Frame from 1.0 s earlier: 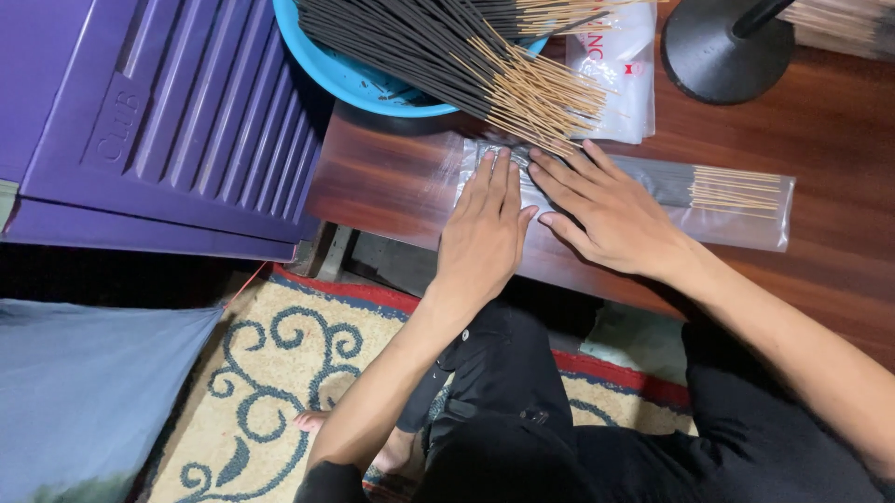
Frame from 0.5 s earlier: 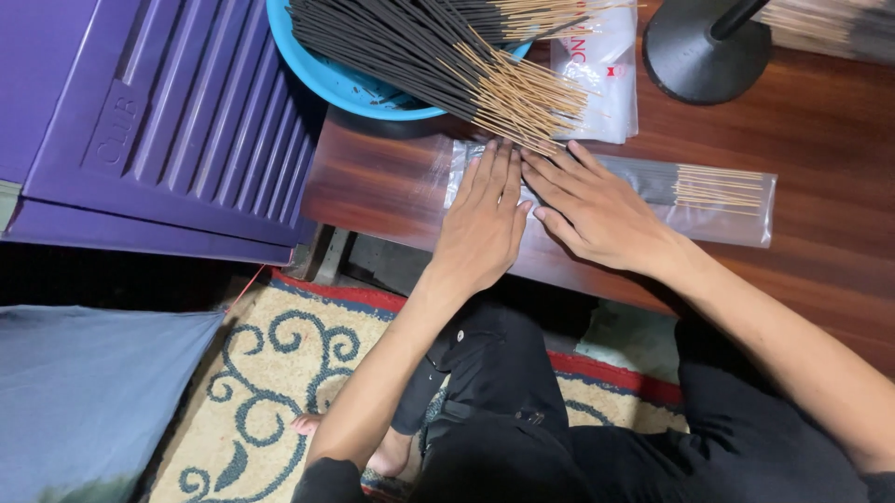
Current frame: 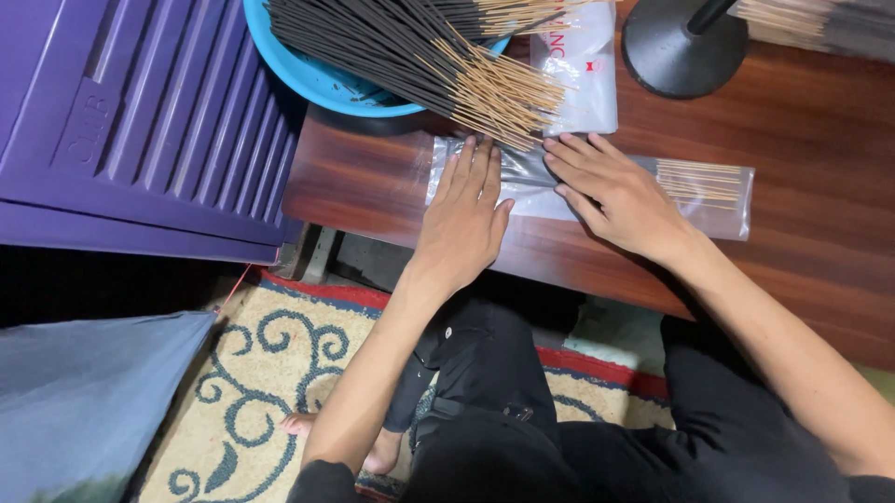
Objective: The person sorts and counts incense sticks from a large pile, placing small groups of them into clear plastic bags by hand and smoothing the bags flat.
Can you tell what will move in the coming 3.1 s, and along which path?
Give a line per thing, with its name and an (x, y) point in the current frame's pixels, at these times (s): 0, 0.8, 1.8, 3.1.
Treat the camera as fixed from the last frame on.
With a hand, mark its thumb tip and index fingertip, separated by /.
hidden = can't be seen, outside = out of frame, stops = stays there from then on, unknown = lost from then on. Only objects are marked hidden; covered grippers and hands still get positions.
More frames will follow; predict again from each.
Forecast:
left hand: (511, 199)/(498, 151) (555, 190)/(550, 140) (544, 199)/(559, 190) (547, 199)/(564, 162)
right hand: (555, 189)/(540, 158) (581, 190)/(584, 150) (588, 190)/(590, 167) (587, 193)/(579, 165)

